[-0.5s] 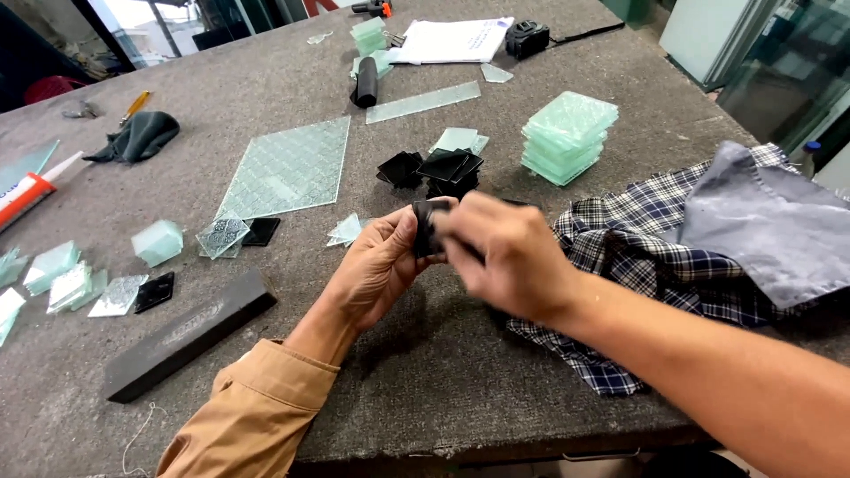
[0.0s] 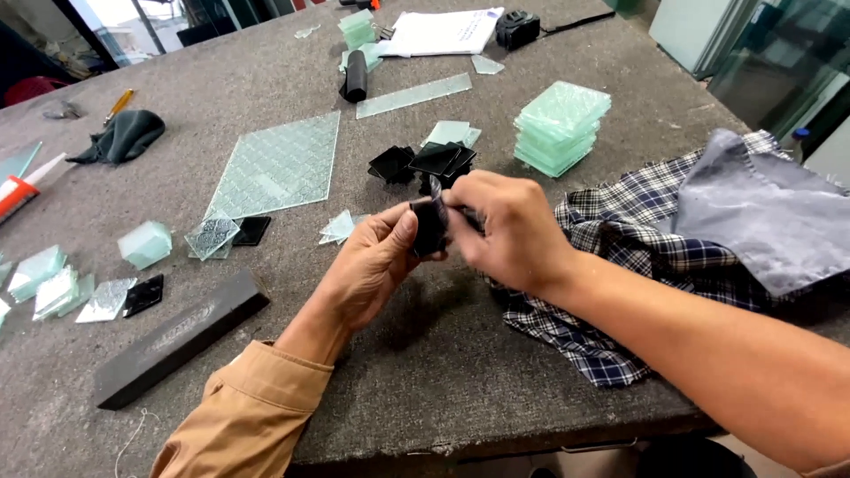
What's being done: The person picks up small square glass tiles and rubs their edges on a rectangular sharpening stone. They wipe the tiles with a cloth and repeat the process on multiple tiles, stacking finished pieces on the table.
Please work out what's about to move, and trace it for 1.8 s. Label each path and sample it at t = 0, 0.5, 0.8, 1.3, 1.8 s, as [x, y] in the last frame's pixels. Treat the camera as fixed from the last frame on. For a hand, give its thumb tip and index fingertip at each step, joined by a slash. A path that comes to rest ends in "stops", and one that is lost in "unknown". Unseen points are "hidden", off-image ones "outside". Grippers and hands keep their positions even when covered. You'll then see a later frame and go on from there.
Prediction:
small black glass tile: [428, 226] [411, 221] [406, 235] [367, 224] [415, 251]
left hand: [414, 213]/[442, 198] [403, 206]/[412, 200] [402, 202]/[418, 208] [340, 177]/[394, 197] [392, 201]/[462, 229]
right hand: [450, 209]/[446, 219] [453, 187]/[432, 180] [441, 210]/[421, 211] [435, 224]/[414, 216] [425, 271]/[428, 265]

